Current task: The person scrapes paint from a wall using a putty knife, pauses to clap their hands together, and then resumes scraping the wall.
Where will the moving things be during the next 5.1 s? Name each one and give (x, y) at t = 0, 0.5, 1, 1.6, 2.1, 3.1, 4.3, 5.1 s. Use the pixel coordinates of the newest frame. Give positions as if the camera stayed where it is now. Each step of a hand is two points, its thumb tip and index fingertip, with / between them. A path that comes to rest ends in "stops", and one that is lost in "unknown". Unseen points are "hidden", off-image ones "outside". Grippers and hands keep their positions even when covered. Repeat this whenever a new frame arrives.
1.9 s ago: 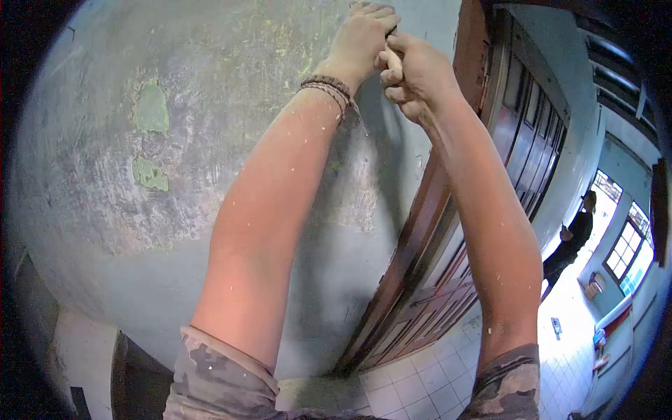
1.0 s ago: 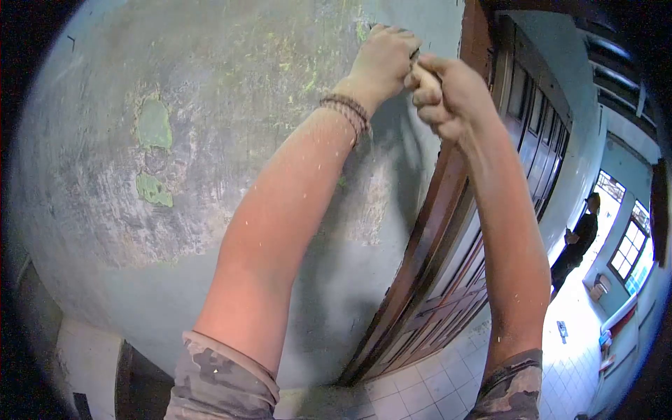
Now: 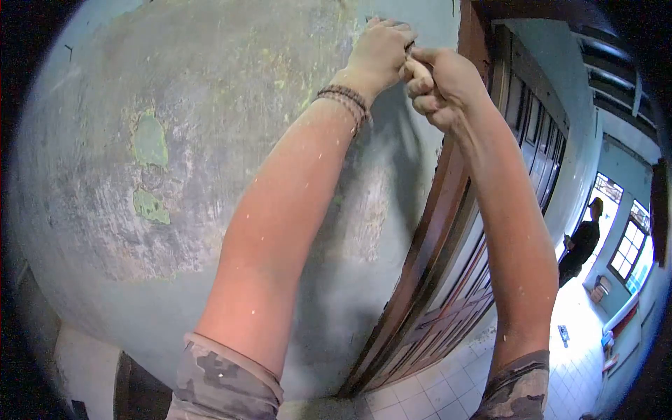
metal putty knife with wooden handle: (404, 54) (401, 22) (394, 64) (401, 61) (400, 41) (392, 22) outside outside
left hand: (408, 56)/(417, 35) (406, 33)/(406, 25) (403, 59)/(407, 42) (401, 60)/(402, 46) (397, 53)/(400, 42) (390, 39)/(393, 27) outside outside
right hand: (415, 45)/(405, 51) (410, 22)/(399, 27) (405, 52)/(396, 59) (410, 53)/(402, 62) (411, 40)/(404, 48) (402, 20)/(395, 29) outside outside

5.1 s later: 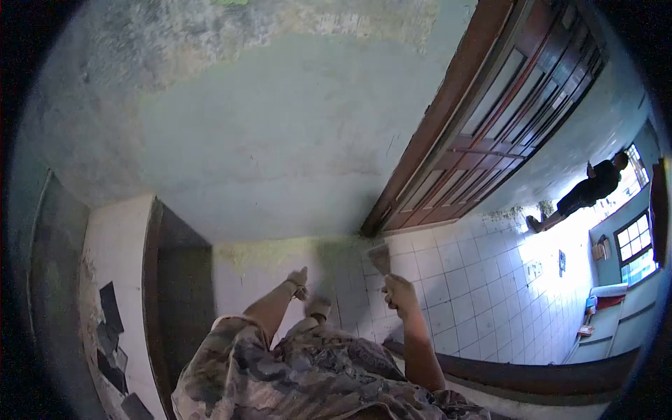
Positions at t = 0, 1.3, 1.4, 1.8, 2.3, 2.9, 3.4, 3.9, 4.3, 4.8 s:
metal putty knife with wooden handle: (384, 268) (245, 280) (204, 306) (189, 289) (227, 240) (301, 185) (339, 156) (325, 149) (314, 168) (334, 146)
left hand: (309, 284)/(307, 282) (263, 244)/(266, 237) (257, 247)/(260, 241) (249, 243)/(254, 238) (263, 216)/(262, 215) (303, 169)/(307, 174) (327, 170)/(327, 155) (339, 162)/(342, 140) (329, 164)/(332, 145) (326, 182)/(330, 166)
right hand: (386, 278)/(384, 277) (259, 319)/(257, 308) (229, 332)/(219, 316) (219, 309)/(206, 290) (236, 270)/(222, 251) (317, 216)/(307, 201) (353, 182)/(351, 166) (340, 181)/(337, 170) (345, 184)/(338, 171) (356, 178)/(355, 167)

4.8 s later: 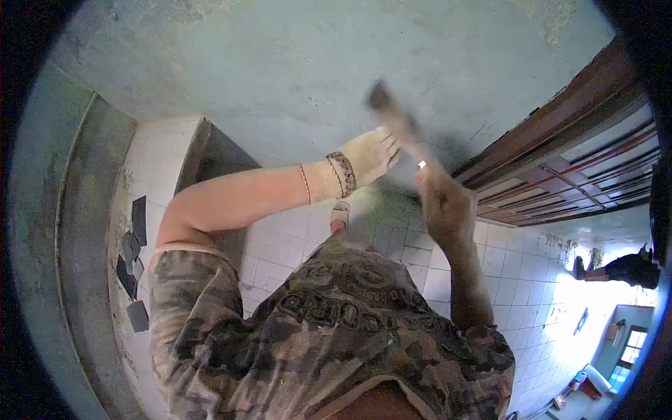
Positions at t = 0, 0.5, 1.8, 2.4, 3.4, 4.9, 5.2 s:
metal putty knife with wooden handle: (402, 128) (384, 149) (490, 96) (537, 110) (573, 93) (546, 80) (542, 79)
left hand: (383, 162)/(394, 144) (389, 173)/(408, 160) (495, 75)/(473, 87) (513, 65)/(515, 54) (575, 102)/(594, 97) (553, 78)/(564, 72) (551, 76)/(562, 69)
right hand: (417, 184)/(422, 165) (425, 189)/(422, 168) (499, 140)/(470, 133) (542, 143)/(526, 130) (573, 138)/(559, 111) (548, 110)/(535, 90) (545, 108)/(533, 87)

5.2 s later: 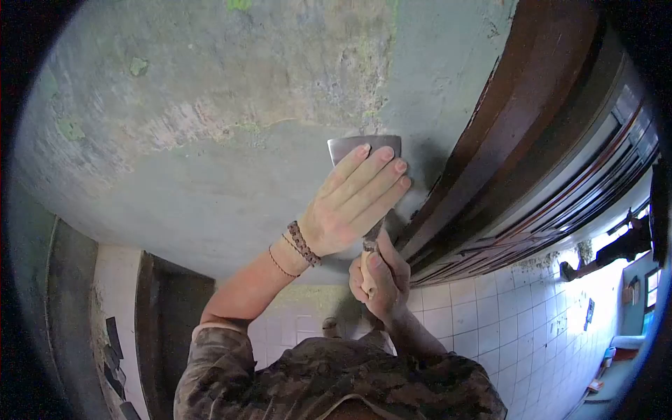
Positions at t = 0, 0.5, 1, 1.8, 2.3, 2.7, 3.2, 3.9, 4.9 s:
metal putty knife with wooden handle: (370, 210) (371, 183) (364, 203) (362, 216) (368, 220) (369, 191) (363, 242) (352, 208) (360, 193)
left hand: (383, 200)/(403, 177) (385, 181)/(406, 154) (382, 195)/(401, 164) (376, 211)/(395, 183) (380, 214)/(398, 187) (387, 189)/(407, 157) (372, 236)/(390, 213) (364, 197)/(382, 168) (371, 182)/(390, 154)
right hand: (379, 255)/(370, 217) (380, 242)/(368, 202) (370, 249)/(363, 209) (368, 263)/(362, 228) (367, 270)/(363, 233) (364, 247)/(369, 205) (368, 285)/(354, 251) (363, 245)/(335, 246) (375, 222)/(355, 255)

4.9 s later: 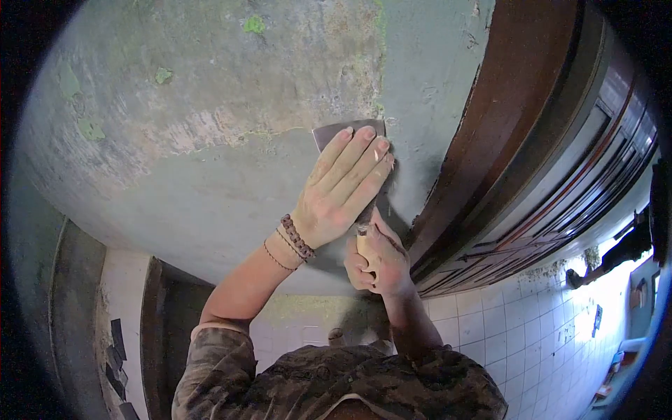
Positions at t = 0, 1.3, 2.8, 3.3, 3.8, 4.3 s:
metal putty knife with wooden handle: (361, 194) (389, 174) (378, 211) (381, 208) (356, 182) (351, 186)
left hand: (371, 183)/(387, 158) (401, 160)/(423, 128) (389, 202)/(408, 176) (376, 196)/(389, 190) (357, 160)/(371, 172) (356, 163)/(367, 182)
right hand: (376, 222)/(357, 253) (406, 196)/(382, 249) (385, 237)/(362, 252) (389, 239)/(369, 227) (365, 227)/(357, 203) (366, 225)/(350, 241)

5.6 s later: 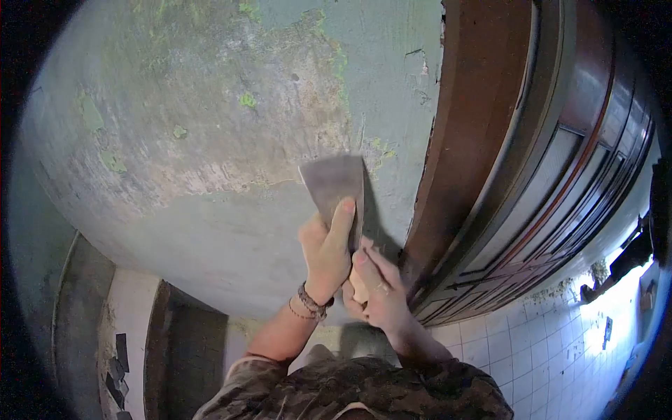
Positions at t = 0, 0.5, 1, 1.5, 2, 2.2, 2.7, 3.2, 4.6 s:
metal putty knife with wooden handle: (346, 223) (360, 221) (369, 225) (383, 200) (384, 229) (380, 231) (388, 222) (386, 245) (391, 222)
left hand: (345, 189)/(356, 207) (366, 191)/(377, 210) (376, 192)/(385, 212) (392, 179)/(396, 194) (390, 200)/(394, 206) (393, 208)/(396, 215) (396, 203)/(399, 211) (396, 218)/(398, 226) (402, 204)/(401, 219)
right hand: (364, 245)/(345, 244) (367, 260)/(346, 241) (373, 254)/(363, 260) (381, 248)/(374, 270) (388, 259)/(371, 264) (383, 263)/(370, 262) (386, 259)/(375, 266) (388, 263)/(378, 276) (393, 258)/(379, 264)

